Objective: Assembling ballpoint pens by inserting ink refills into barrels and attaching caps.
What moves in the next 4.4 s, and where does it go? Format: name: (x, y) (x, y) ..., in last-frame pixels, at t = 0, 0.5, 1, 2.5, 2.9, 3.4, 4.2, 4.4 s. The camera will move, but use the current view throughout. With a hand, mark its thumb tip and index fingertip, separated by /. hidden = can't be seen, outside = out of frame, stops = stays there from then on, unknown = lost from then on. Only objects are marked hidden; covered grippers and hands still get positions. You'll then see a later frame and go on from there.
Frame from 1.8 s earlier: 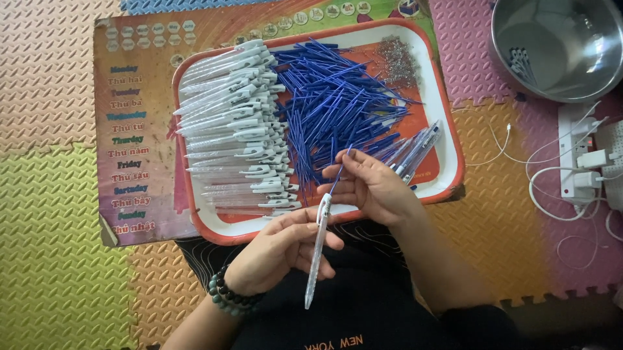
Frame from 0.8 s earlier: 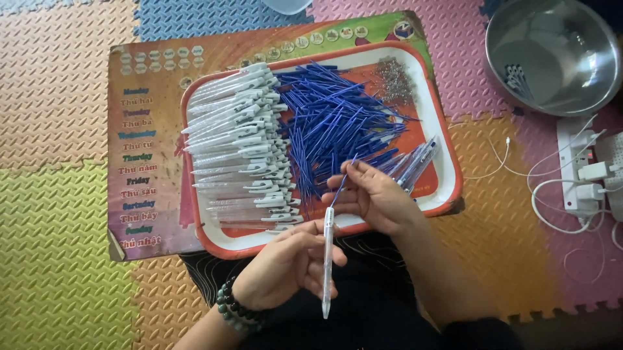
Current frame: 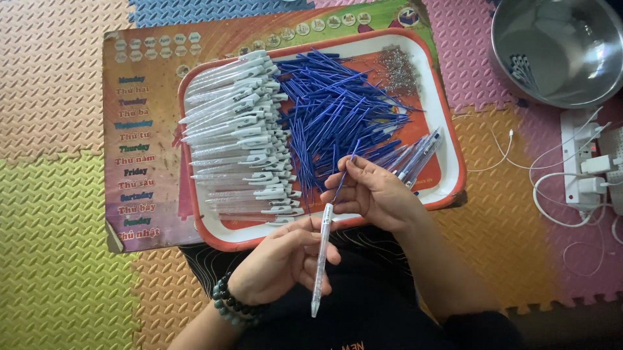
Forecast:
clear pen barrel with white clip: (322, 259) (319, 265) (245, 215) hidden hidden hidden hidden hidden
blue ink refill: (346, 172) (356, 166) (447, 66) (351, 167) (373, 154) (360, 170) (368, 187) (365, 187)
clear pen barrel with white clip: hidden hidden hidden (325, 169) (309, 189) (320, 205) (323, 213) (324, 210)
left hand: (314, 232)/(330, 231) (313, 241)/(328, 234) (249, 223)/(251, 211) (327, 201)/(313, 160) (302, 184)/(312, 171) (314, 197)/(325, 182) (319, 211)/(332, 190) (320, 211)/(329, 186)
right hand: (355, 161)/(344, 167) (361, 158)/(352, 160) (459, 56)/(448, 57) (337, 180)/(338, 169) (365, 159)/(339, 171) (334, 184)/(340, 177) (333, 199)/(341, 184) (331, 198)/(339, 184)

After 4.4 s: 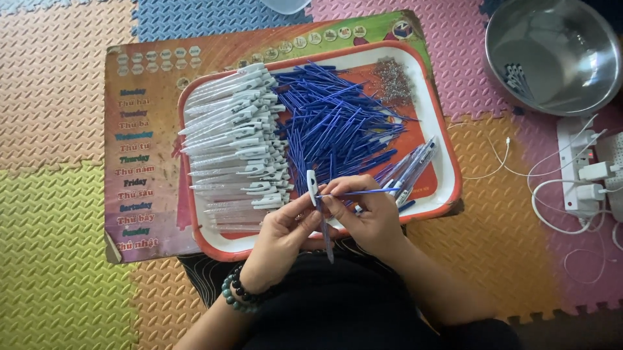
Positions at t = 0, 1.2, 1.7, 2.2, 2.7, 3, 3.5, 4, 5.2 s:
blue ink refill: (360, 192) (355, 222) (363, 174) (353, 159) (352, 143) hidden hidden hidden hidden
clear pen barrel with white clip: (321, 216) (316, 224) (320, 227) (324, 232) (321, 240) (315, 237) (312, 237) (292, 239) (375, 172)
left hand: (317, 217)/(326, 192) (309, 220)/(316, 195) (315, 224)/(325, 195) (320, 231)/(330, 204) (318, 238)/(328, 206) (311, 228)/(318, 196) (304, 220)/(318, 209) (293, 220)/(309, 207) (339, 223)/(342, 214)
right hand: (328, 204)/(335, 190) (326, 208)/(323, 210) (355, 175)/(344, 172) (332, 171)/(329, 177) (350, 143)/(340, 142) (353, 142)/(346, 119) (326, 195)/(308, 190) (329, 202)/(315, 193) (353, 181)/(356, 177)

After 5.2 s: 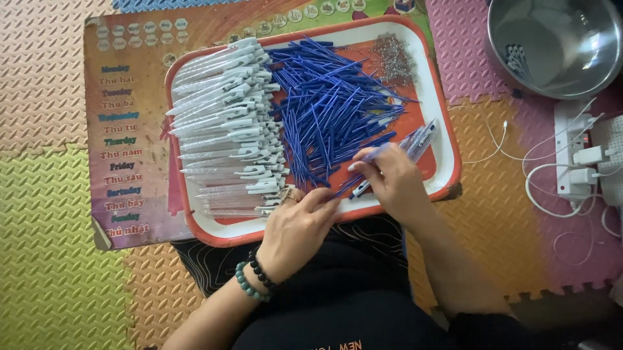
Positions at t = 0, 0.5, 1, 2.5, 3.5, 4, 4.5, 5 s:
clear pen barrel with white clip: (375, 156) (389, 154) (328, 229) (302, 200) (270, 181) (113, 152) (98, 153) (96, 148)
blue ink refill: hidden hidden (328, 185) (353, 154) (356, 151) (360, 152) (366, 150) (366, 150)
left hand: (337, 209)/(340, 199) (331, 201)/(335, 191) (318, 200)/(326, 183) (303, 211)/(308, 172) (268, 179)/(275, 167) (130, 147)/(126, 147) (109, 146)/(118, 148) (112, 140)/(121, 140)
right hand: (352, 165)/(354, 161) (367, 159)/(363, 154) (329, 218)/(324, 215) (359, 150)/(363, 142) (354, 152)/(360, 145) (363, 148)/(369, 142) (369, 147)/(377, 141) (369, 147)/(376, 141)

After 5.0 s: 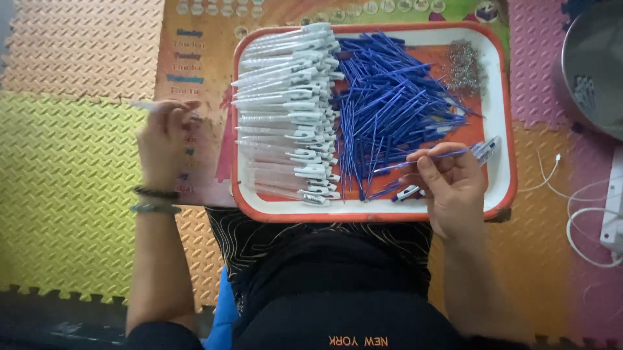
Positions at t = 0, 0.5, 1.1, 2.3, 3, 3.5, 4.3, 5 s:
clear pen barrel with white clip: (165, 110) (158, 113) (157, 121) (246, 106) (376, 181) (371, 179) (372, 179) (378, 177)
blue ink refill: (421, 161) (435, 157) (440, 153) hidden (399, 170) stops
left hand: (182, 104)/(187, 107) (181, 125)/(187, 113) (182, 123)/(182, 121) (260, 118)/(250, 101) (367, 204)/(376, 171) (365, 202)/(373, 165) (361, 201)/(373, 164) (362, 201)/(379, 167)
right hand: (426, 159)/(435, 154) (434, 158)/(447, 147) (435, 156)/(461, 141) (521, 261)/(528, 260) (493, 148)/(538, 129) (425, 126)/(439, 107) (420, 126)/(431, 107) (425, 126)/(419, 123)

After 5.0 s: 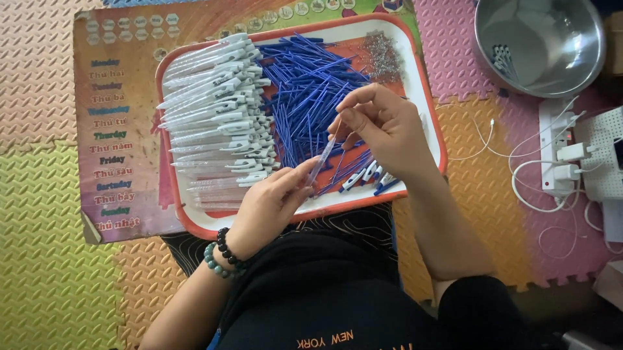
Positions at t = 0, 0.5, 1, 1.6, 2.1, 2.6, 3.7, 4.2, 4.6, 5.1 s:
clear pen barrel with white clip: (318, 167) (319, 164) (318, 156) (312, 151) (314, 152) (311, 153) (383, 68) (227, 126) (200, 155) (210, 160)
thin wooden toothpick: (340, 123) (343, 119) (349, 114) (357, 103) (358, 104) (349, 112) hidden hidden hidden hidden
left hand: (309, 194)/(317, 158) (308, 192)/(315, 157) (304, 181)/(311, 152) (298, 169)/(308, 151) (299, 170)/(309, 150) (299, 170)/(307, 151) (373, 96)/(380, 74) (239, 147)/(237, 125) (216, 160)/(214, 147) (224, 163)/(220, 151)
right hand: (346, 110)/(340, 108) (351, 100)/(348, 101) (358, 99)/(357, 97) (373, 82)/(371, 82) (372, 85)/(369, 85) (357, 100)/(357, 100) unknown

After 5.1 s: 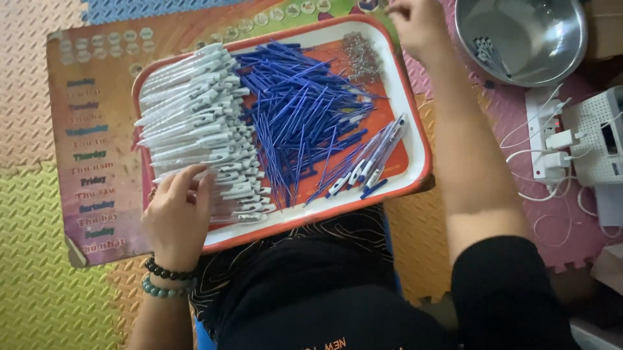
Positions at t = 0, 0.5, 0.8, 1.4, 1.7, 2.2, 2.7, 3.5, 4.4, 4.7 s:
blue ink refill: (330, 152) (330, 152) (330, 152) (340, 150) (340, 151) (352, 162) (339, 153) (324, 173) (328, 191) (321, 182)
clear pen with white clip and blue refill: (356, 166) (356, 166) (356, 166) (357, 172) (333, 183) (247, 186) (254, 186) (291, 199) stops
left hand: (209, 180)/(204, 168) (211, 178)/(207, 171) (222, 173)/(222, 168) (342, 191)/(335, 184) (318, 193)/(318, 185) (242, 188)/(234, 177) (240, 180)/(233, 151) (285, 195)/(283, 162) stops
right hand: (394, 15)/(389, 11) (376, 28)/(376, 23) (364, 139)/(367, 133) (344, 144)/(344, 146) (346, 132)/(346, 135) (374, 161)/(380, 153) (331, 176)/(335, 174) (299, 188)/(308, 180) (291, 190)/(302, 187) (298, 180)/(301, 176)

